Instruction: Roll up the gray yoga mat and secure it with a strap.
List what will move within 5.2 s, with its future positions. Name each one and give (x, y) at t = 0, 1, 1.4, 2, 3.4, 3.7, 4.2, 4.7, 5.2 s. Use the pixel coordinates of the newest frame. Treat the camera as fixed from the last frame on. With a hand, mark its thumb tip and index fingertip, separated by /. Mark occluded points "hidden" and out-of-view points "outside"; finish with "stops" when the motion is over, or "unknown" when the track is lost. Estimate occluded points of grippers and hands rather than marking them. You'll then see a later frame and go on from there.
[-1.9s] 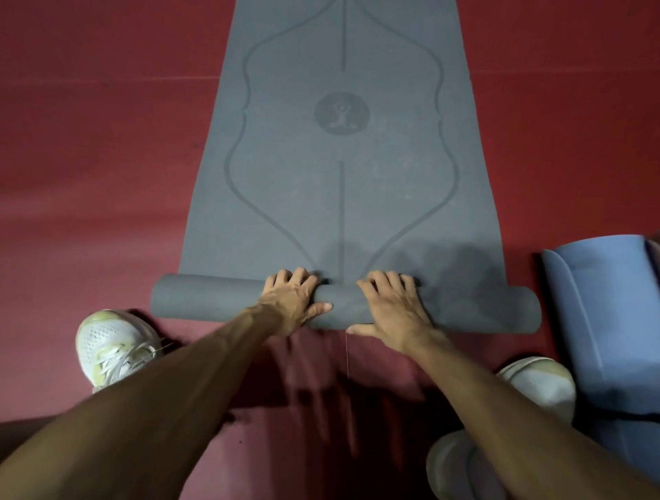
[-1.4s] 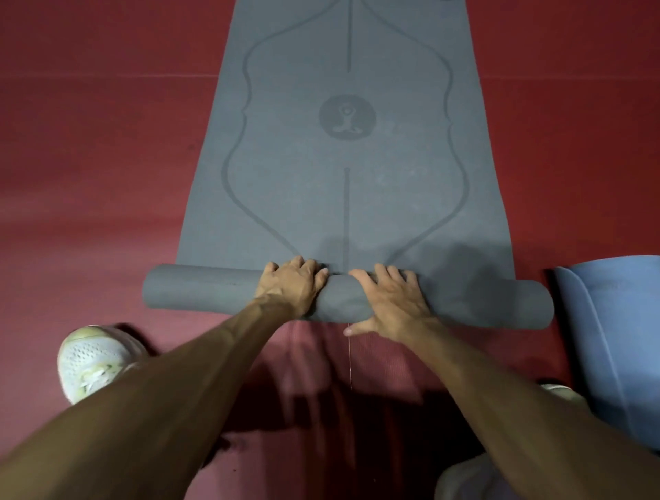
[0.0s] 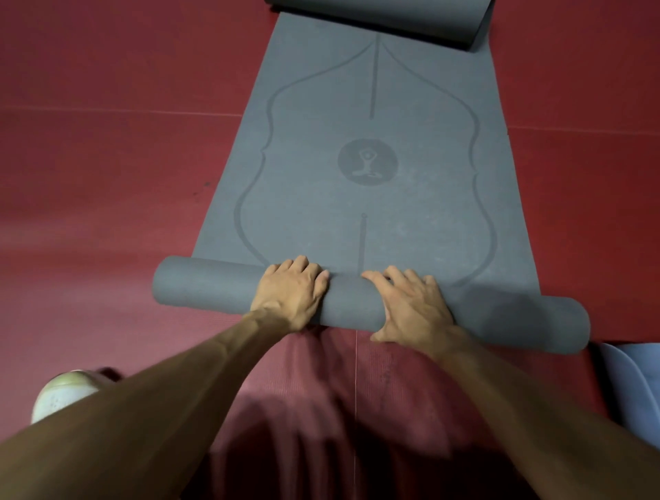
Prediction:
gray yoga mat: (365, 196) (356, 214) (355, 209) (360, 260) (358, 243) (357, 282) (358, 268) (358, 249) (361, 229)
left hand: (326, 270)/(317, 270) (327, 300)/(315, 285) (321, 271)/(307, 279) (349, 399)/(328, 341) (333, 335)/(324, 302) (326, 403)/(312, 343) (332, 375)/(319, 335) (323, 312)/(313, 311) (329, 305)/(315, 281)
right hand: (369, 341)/(362, 275) (352, 389)/(366, 301) (375, 353)/(369, 294) (380, 426)/(363, 357) (372, 380)/(373, 315) (370, 433)/(369, 357) (357, 410)/(377, 343) (372, 331)/(391, 333) (383, 284)/(390, 293)

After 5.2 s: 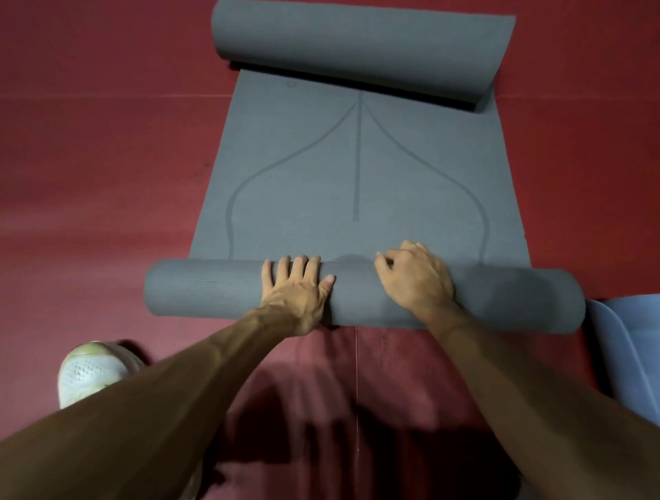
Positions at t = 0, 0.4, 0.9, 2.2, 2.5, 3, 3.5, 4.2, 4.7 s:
gray yoga mat: (357, 201) (359, 192) (357, 187) (354, 220) (354, 213) (352, 216) (355, 261) (354, 236) (354, 224)
left hand: (328, 274)/(315, 253) (326, 245)/(322, 243) (328, 230)/(318, 239) (335, 267)/(329, 263) (329, 248)/(321, 242) (317, 280)/(306, 257) (335, 350)/(312, 303) (332, 279)/(315, 281) (316, 261)/(308, 262)
right hand: (379, 252)/(387, 262) (374, 265)/(388, 254) (390, 310)/(386, 246) (363, 359)/(378, 277) (369, 336)/(363, 253) (367, 331)/(358, 262) (371, 387)/(358, 303) (385, 293)/(398, 285) (382, 253)/(389, 264)

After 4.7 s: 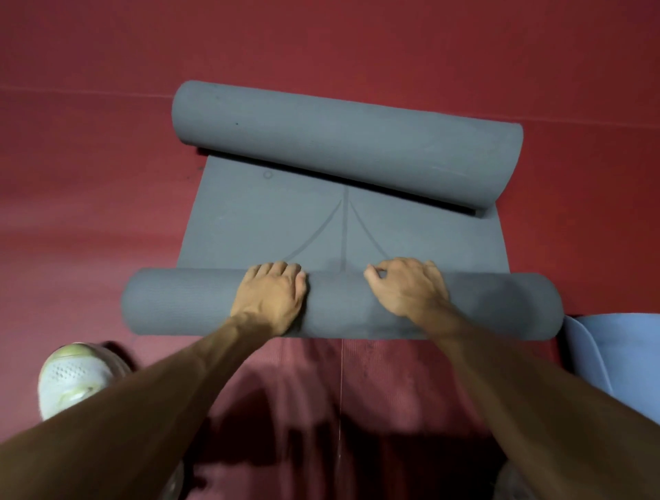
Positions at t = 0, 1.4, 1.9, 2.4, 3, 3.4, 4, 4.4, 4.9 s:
gray yoga mat: (344, 235) (339, 246) (350, 295) (357, 282) (356, 267) (356, 263) (360, 248) (363, 238) (363, 238)
left hand: (306, 270)/(297, 270) (297, 281)/(292, 268) (325, 347)/(307, 313) (330, 308)/(307, 303) (341, 274)/(323, 280) (331, 289)/(314, 273) (349, 266)/(321, 262) (349, 246)/(326, 249) (348, 238)/(328, 243)
right hand: (371, 264)/(377, 274) (358, 351)/(353, 273) (359, 412)/(358, 317) (363, 361)/(380, 302) (372, 293)/(386, 284) (372, 273)/(382, 282) (385, 251)/(409, 222) (401, 237)/(418, 214) (378, 332)/(375, 246)

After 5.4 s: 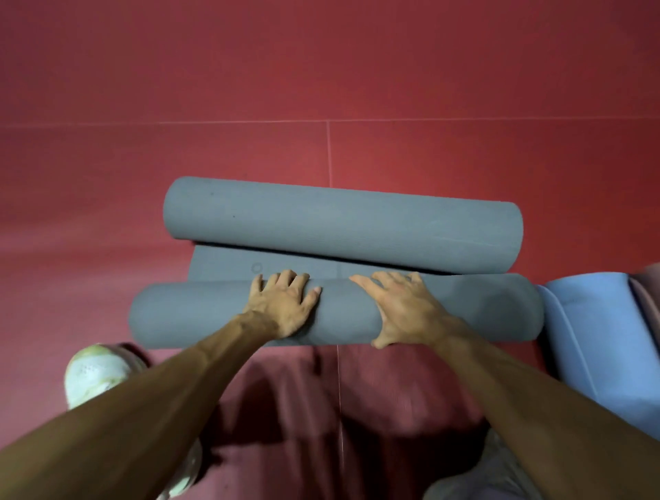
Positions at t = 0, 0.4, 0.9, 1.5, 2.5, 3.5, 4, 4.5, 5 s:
gray yoga mat: (341, 274) (341, 285) (342, 277) (343, 263) (342, 257) (348, 297) (346, 275) (350, 254) (348, 259)
left hand: (318, 288)/(308, 276) (322, 312)/(306, 281) (326, 297)/(309, 277) (325, 278)/(309, 273) (322, 233)/(304, 244) (324, 306)/(310, 278) (325, 270)/(312, 250) (321, 231)/(313, 209) (320, 232)/(315, 210)
right hand: (372, 347)/(355, 275) (355, 292)/(368, 276) (355, 281)/(374, 260) (360, 263)/(382, 233) (343, 288)/(368, 255) (348, 329)/(365, 275) (356, 262)/(371, 233) (368, 246)/(372, 249) (373, 327)/(367, 253)

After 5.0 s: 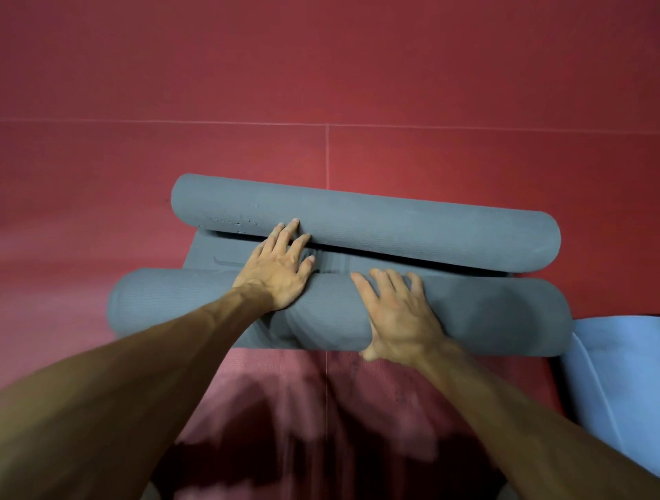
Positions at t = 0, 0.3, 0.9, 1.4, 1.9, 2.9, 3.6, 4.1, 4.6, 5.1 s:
gray yoga mat: (342, 287) (343, 293) (347, 311) (348, 288) (352, 277) (342, 329) (340, 302) (333, 286) (331, 317) (325, 340)
left hand: (311, 255)/(306, 228) (310, 287)/(300, 265) (317, 305)/(300, 289) (322, 263)/(310, 238) (318, 228)/(306, 216) (300, 355)/(289, 320) (310, 286)/(296, 271) (304, 245)/(298, 250) (293, 303)/(290, 270) (298, 319)/(292, 289)
right hand: (368, 369)/(364, 280) (360, 359)/(358, 278) (361, 322)/(383, 291) (369, 269)/(390, 245) (367, 286)/(384, 260) (368, 387)/(356, 300) (360, 387)/(372, 285) (363, 351)/(357, 265) (350, 363)/(349, 274) (328, 344)/(348, 290)

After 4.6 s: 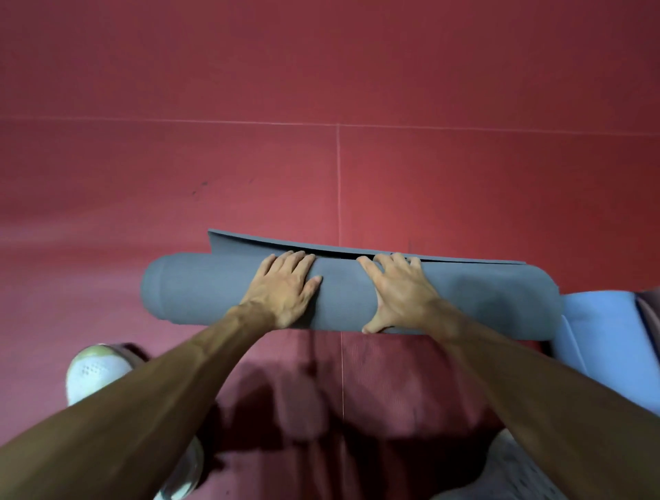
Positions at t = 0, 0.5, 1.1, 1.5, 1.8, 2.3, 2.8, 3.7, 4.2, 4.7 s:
gray yoga mat: (349, 291) (344, 309) (347, 290) (347, 295) (343, 305) (358, 318) (480, 226) hidden hidden outside
left hand: (319, 276)/(311, 252) (323, 290)/(313, 269) (315, 245)/(306, 241) (317, 258)/(317, 250) (317, 276)/(308, 270) (376, 356)/(366, 280) (478, 291)/(454, 178) unknown
right hand: (365, 331)/(362, 256) (349, 309)/(362, 269) (359, 242)/(375, 246) (358, 255)/(381, 262) (353, 304)/(379, 271) (397, 370)/(392, 281) (498, 300)/(484, 170) outside outside outside

